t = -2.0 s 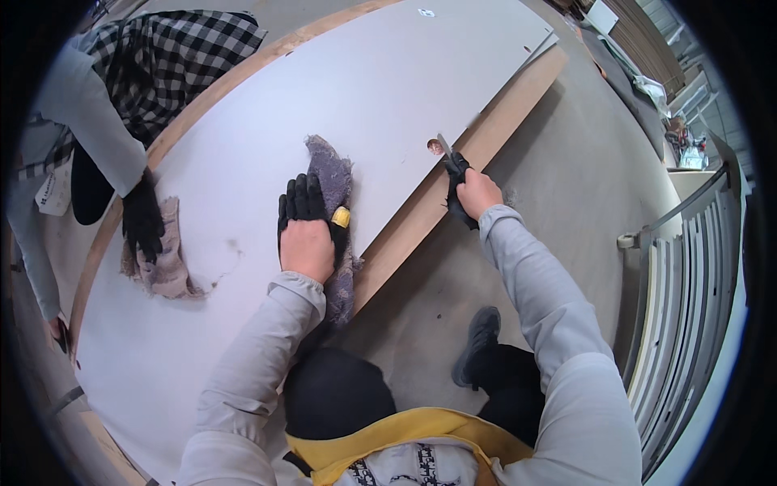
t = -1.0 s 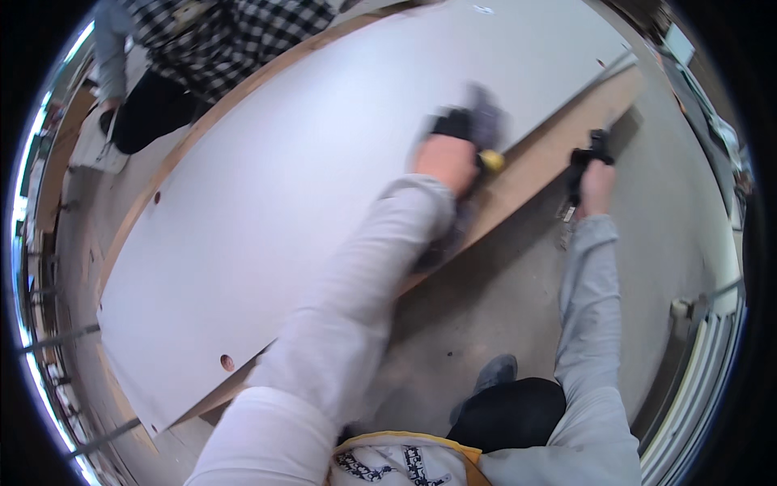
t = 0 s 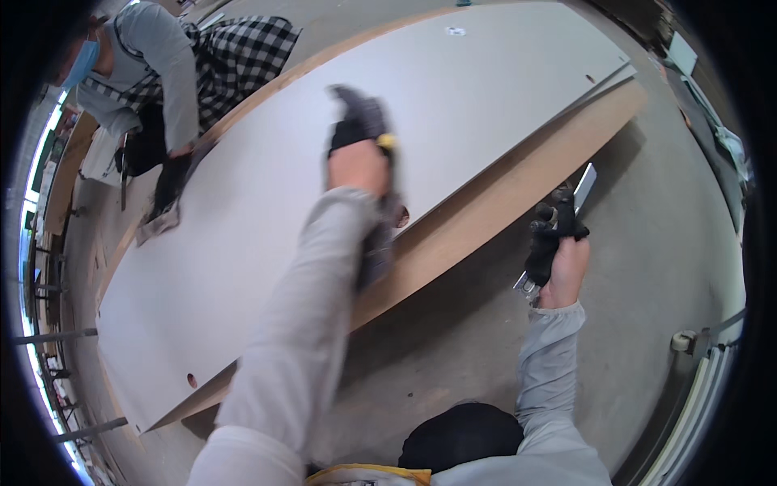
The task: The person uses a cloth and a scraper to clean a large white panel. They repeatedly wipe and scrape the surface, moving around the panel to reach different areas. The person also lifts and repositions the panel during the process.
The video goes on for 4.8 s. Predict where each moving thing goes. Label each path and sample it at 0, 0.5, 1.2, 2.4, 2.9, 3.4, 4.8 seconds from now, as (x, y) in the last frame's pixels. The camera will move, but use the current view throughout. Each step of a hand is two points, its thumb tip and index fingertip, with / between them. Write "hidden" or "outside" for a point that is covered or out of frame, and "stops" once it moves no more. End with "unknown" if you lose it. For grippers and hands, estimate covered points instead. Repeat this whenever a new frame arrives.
purple-gray cleaning cloth: (386, 182) (335, 225) (470, 169) (290, 270) (448, 239) (218, 404) (267, 407)
metal scraper knife: (567, 219) (604, 248) (535, 222) (453, 220) (522, 237) (410, 248) (273, 414)
left hand: (366, 152)/(363, 151) (319, 175)/(325, 168) (442, 180)/(451, 166) (269, 245)/(266, 239) (416, 240)/(427, 232) (216, 415)/(208, 402) (264, 455)/(256, 417)
right hand: (567, 209)/(557, 199) (596, 249)/(596, 230) (528, 226)/(525, 217) (465, 250)/(455, 243) (529, 245)/(521, 233) (410, 270)/(411, 252) (265, 432)/(266, 421)

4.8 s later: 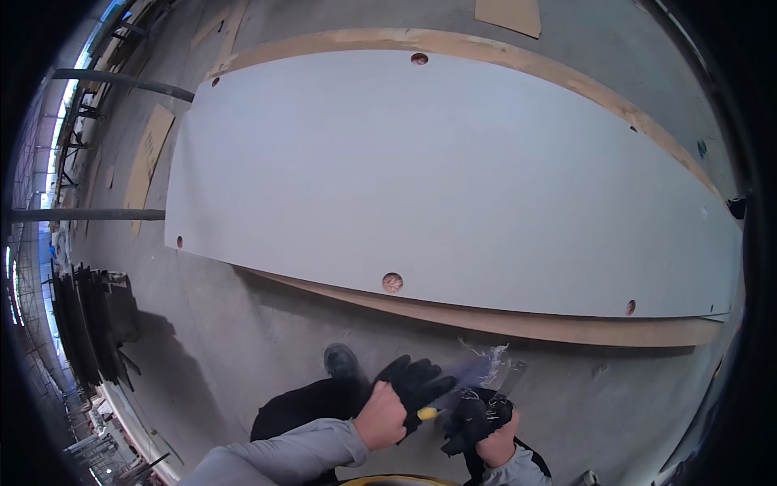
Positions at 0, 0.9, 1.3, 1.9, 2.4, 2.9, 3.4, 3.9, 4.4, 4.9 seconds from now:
purple-gray cleaning cloth: (467, 374) (262, 188) (423, 129) (248, 214) (175, 248) (202, 254) (135, 332) (81, 299) (138, 218) (217, 187)
metal scraper knife: (498, 399) outside (479, 450) (341, 365) (229, 289) (232, 259) (190, 370) (133, 342) (119, 122) (170, 224)
large white panel: (510, 188) (510, 188) (510, 188) (510, 188) (510, 188) (466, 202) (481, 332) (520, 376) (458, 173) (516, 183)
left hand: (414, 415)/(448, 380) (271, 197)/(261, 195) (461, 162)/(456, 162) (232, 285)/(244, 285) (163, 274)/(169, 270) (195, 229)/(199, 225) (138, 299)/(141, 311) (94, 298)/(105, 321) (139, 190)/(147, 176) (217, 142)/(216, 148)
right hand: (469, 410)/(470, 395) outside (438, 441)/(437, 435) (304, 371)/(314, 357) (212, 296)/(222, 281) (222, 251)/(228, 247) (174, 363)/(179, 352) (121, 348)/(130, 334) (104, 159)/(114, 157) (154, 231)/(172, 224)

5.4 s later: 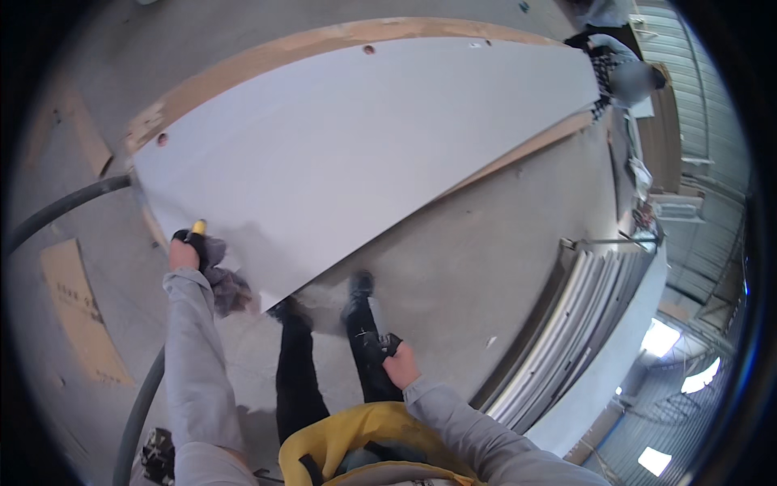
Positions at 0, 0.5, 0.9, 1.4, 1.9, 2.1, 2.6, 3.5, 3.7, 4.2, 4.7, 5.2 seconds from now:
purple-gray cleaning cloth: (223, 282) (235, 394) (331, 416) (372, 326) (388, 270) (365, 271) (359, 242) (154, 232) (302, 97) (464, 129) (325, 196) (225, 270)
metal scraper knife: (379, 344) (407, 343) (486, 335) (489, 216) (442, 206) (445, 193) (436, 184) (481, 180) (496, 172) (517, 171) (472, 74) (450, 58)
large white panel: (431, 140) (380, 105) stops
left hand: (194, 229)/(192, 235) (275, 411)/(268, 409) (383, 432)/(374, 431) (353, 316)/(360, 302) (391, 282)/(383, 267) (366, 281)/(358, 266) (348, 246)/(331, 233) (177, 235)/(171, 236) (315, 87)/(311, 80) (480, 147)/(478, 145) (333, 223)/(335, 201) (247, 300)/(234, 294)
right hand: (378, 355)/(373, 346) (429, 359)/(432, 354) (512, 334)/(507, 333) (480, 232)/(475, 232) (440, 205)/(428, 209) (444, 184)/(432, 189) (445, 167)/(425, 167) (490, 163)/(479, 164) (505, 159)/(496, 156) (530, 165)/(512, 156) (480, 82)/(477, 77) (454, 64)/(453, 62)

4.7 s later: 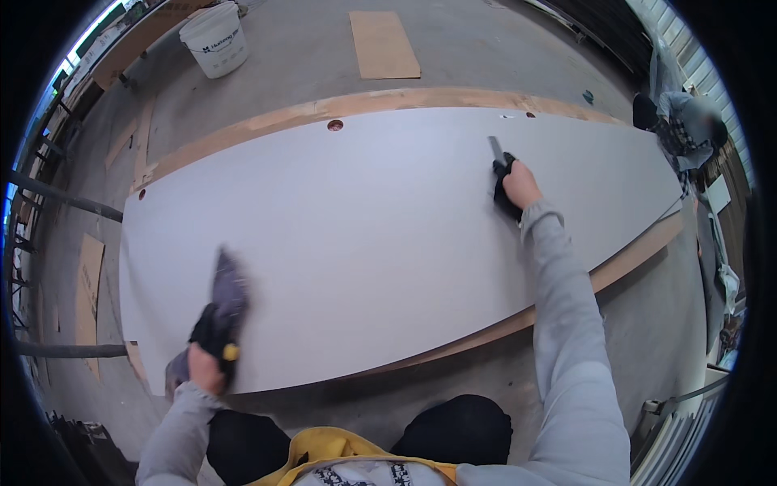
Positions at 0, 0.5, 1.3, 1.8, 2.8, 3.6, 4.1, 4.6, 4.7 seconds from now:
purple-gray cleaning cloth: (225, 310) (165, 345) (148, 346) (148, 363) (146, 363) (127, 368) (128, 371) stops
metal scraper knife: (501, 162) (466, 142) (325, 163) (230, 194) (147, 229) (152, 317) (151, 337) (157, 369) (162, 384)
left hand: (232, 348)/(233, 321) (171, 383)/(165, 371) (167, 385)/(152, 361) (156, 387)/(145, 375) (149, 372)/(137, 360) (125, 379)/(117, 369) stops
right hand: (513, 171)/(511, 168) (472, 149)/(473, 148) (331, 174)/(339, 174) (236, 205)/(245, 202) (151, 231)/(159, 228) (163, 308)/(167, 307) (170, 344)/(172, 344) (173, 374)/(176, 374) (178, 383)/(180, 382)

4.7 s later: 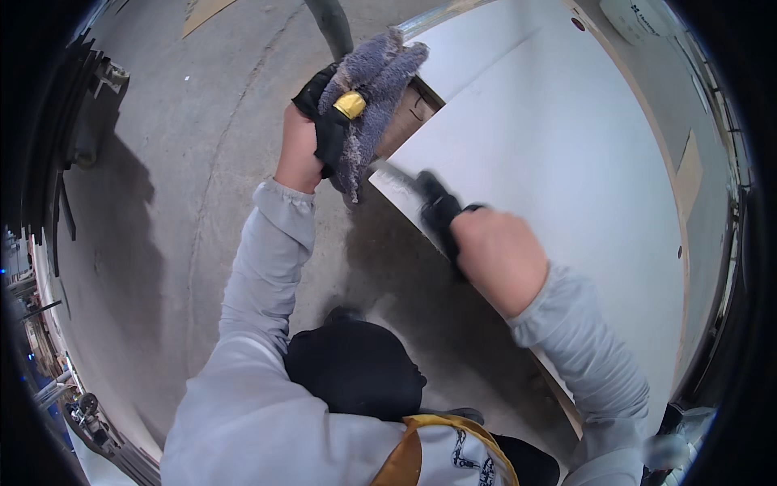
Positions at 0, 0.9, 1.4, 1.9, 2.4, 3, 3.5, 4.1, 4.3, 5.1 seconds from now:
purple-gray cleaning cloth: (370, 107) (373, 101) (445, 27) (481, 134) (448, 134) (562, 87) (494, 385) (518, 149) (565, 289) (508, 328)
metal scraper knife: (415, 188) (510, 133) (442, 184) (553, 260) (578, 310) (626, 372) (631, 417) (565, 415) (567, 406) (551, 385)
left hand: (350, 98)/(349, 70) (355, 100)/(351, 64) (444, 1)/outside (464, 155)/(467, 144) (420, 98)/(427, 66) (547, 91)/(539, 80) (508, 379)/(522, 381) (514, 115)/(530, 115) (553, 264)/(574, 267) (477, 318)/(525, 321)
right hand: (468, 237)/(470, 238) (529, 183)/(529, 183) (484, 229)/(484, 230) (548, 289)/(559, 245) (565, 332)/(582, 302) (612, 383)/(624, 364) (616, 418)/(628, 411) (562, 414)/(563, 409) (558, 416)/(560, 410) (533, 418)/(534, 417)

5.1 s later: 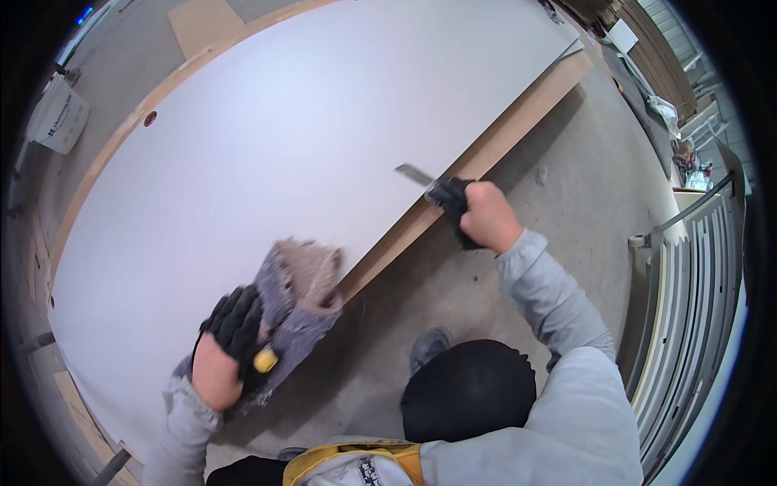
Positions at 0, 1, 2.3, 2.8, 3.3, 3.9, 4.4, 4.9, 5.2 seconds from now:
purple-gray cleaning cloth: (289, 310) (204, 353) (209, 401) (332, 386) (369, 397) (345, 396) (212, 379) (441, 122) (580, 218)
metal scraper knife: (435, 187) (445, 176) (386, 243) (370, 260) (289, 367) (347, 385) (475, 203) (561, 142) (610, 74)
left hand: (273, 345)/(277, 297) (202, 378)/(187, 354) (221, 422)/(199, 414) (316, 395)/(283, 382) (343, 406)/(323, 394) (326, 413)/(316, 414) (203, 428)/(173, 409) (464, 180)/(455, 178) (540, 226)/(541, 212)
right hand: (477, 211)/(477, 208) (464, 192)/(454, 182) (420, 254)/(404, 248) (414, 272)/(416, 270) (326, 362)/(325, 358) (368, 397)/(354, 391) (469, 241)/(457, 229) (549, 160)/(536, 126) (600, 114)/(587, 72)

